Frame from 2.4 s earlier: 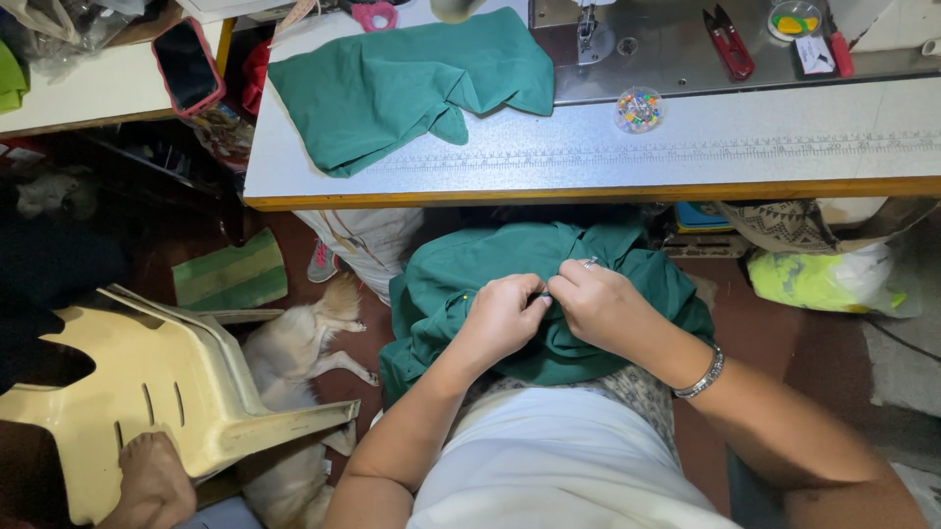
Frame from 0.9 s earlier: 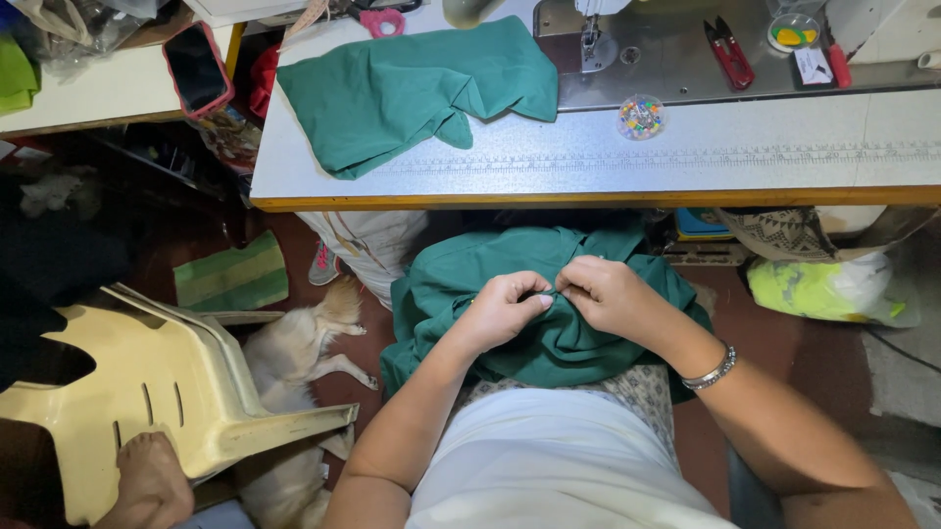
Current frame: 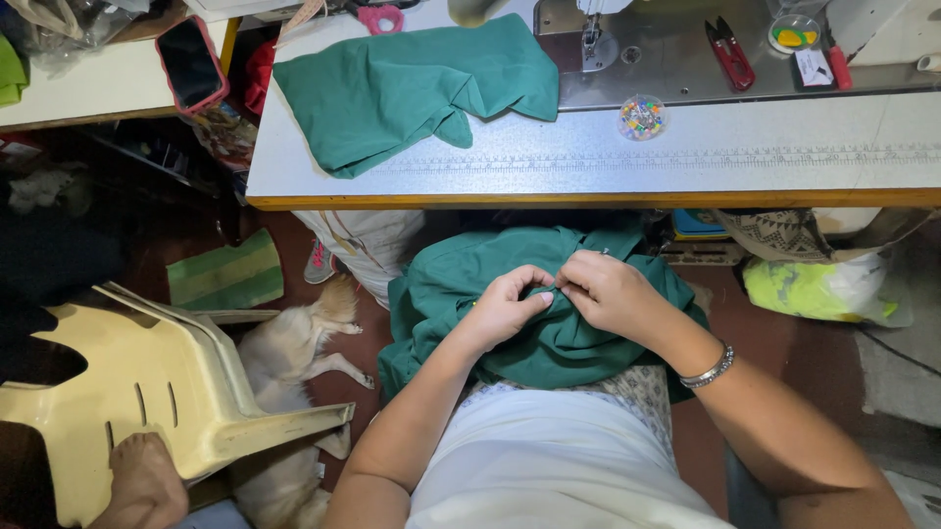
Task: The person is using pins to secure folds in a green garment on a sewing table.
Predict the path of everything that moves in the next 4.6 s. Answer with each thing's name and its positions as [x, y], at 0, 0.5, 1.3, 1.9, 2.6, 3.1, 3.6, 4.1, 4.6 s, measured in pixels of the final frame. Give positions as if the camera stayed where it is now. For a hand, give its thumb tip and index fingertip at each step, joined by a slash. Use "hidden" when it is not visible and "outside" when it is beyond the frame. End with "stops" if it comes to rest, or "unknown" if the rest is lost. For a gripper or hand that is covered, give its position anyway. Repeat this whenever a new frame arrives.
left hand: [551, 297]/[555, 284] [555, 297]/[558, 284] [549, 296]/[552, 285] [549, 299]/[552, 290] [549, 300]/[552, 290] [544, 296]/[548, 287] [537, 290]/[547, 288] [533, 291]/[540, 287] [548, 308]/[543, 300]
right hand: [565, 287]/[565, 292] [568, 287]/[570, 293] [566, 287]/[566, 293] [565, 288]/[564, 294] [564, 292]/[564, 297] [564, 289]/[564, 296] [568, 279]/[566, 283] [571, 299]/[555, 283] [571, 290]/[561, 272]

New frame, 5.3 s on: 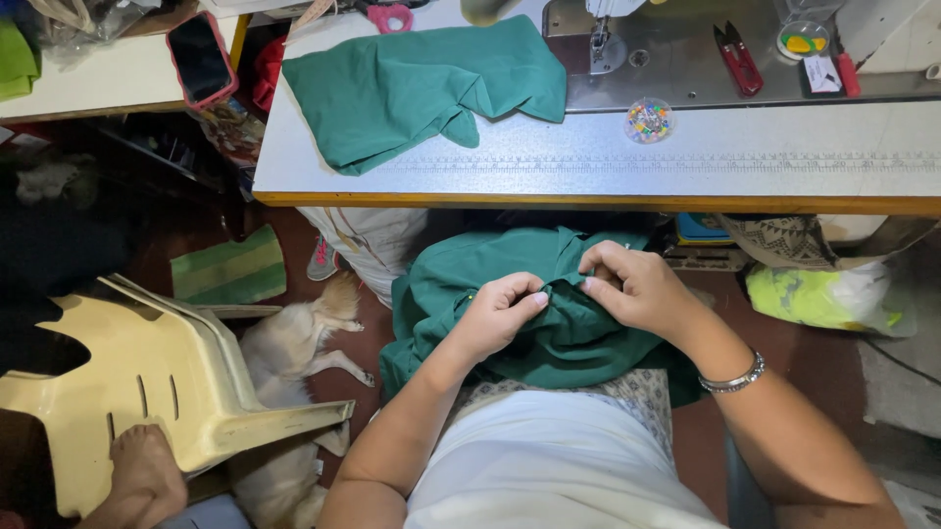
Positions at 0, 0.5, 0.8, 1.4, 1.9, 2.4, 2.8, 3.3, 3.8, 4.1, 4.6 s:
left hand: [542, 299]/[545, 305] [556, 308]/[550, 313] [557, 317]/[549, 316] [562, 317]/[553, 319] [558, 315]/[549, 316] [555, 313]/[548, 313] [548, 303]/[540, 307] [545, 295]/[537, 302] [553, 301]/[546, 303] [554, 303]/[545, 308] [563, 306]/[557, 311]
right hand: [588, 284]/[581, 272] [580, 286]/[571, 286] [584, 289]/[572, 290] [574, 300]/[564, 303] [570, 300]/[560, 302] [568, 302]/[561, 302] [575, 286]/[571, 292] [571, 296]/[579, 299] [580, 285]/[562, 272] [580, 278]/[572, 276] [584, 279]/[567, 268]

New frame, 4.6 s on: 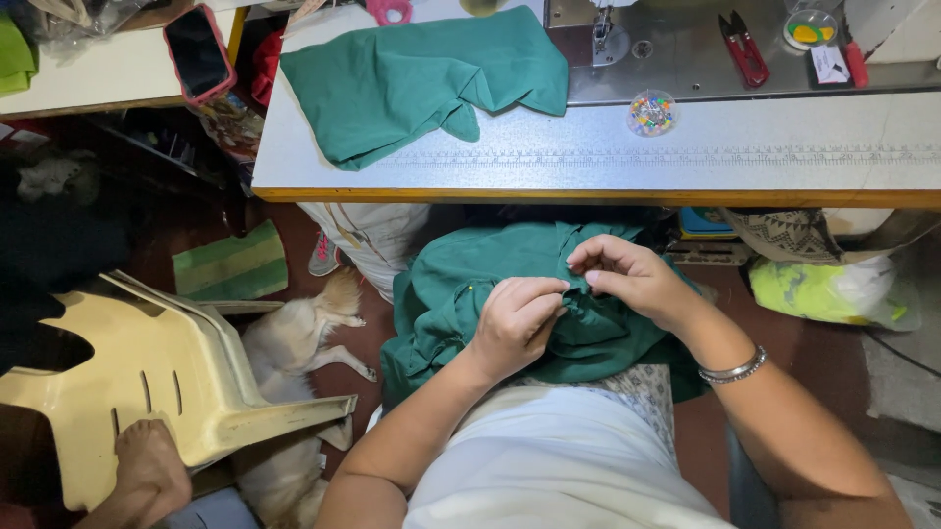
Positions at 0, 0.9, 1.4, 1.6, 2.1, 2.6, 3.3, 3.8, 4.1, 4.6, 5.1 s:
right hand: [588, 274]/[571, 263] [589, 270]/[576, 272] [598, 276]/[583, 284] [593, 281]/[577, 281] [589, 293]/[571, 281] [578, 300]/[570, 295] [581, 291]/[571, 289] [581, 284]/[568, 299] [580, 284]/[565, 299] stops

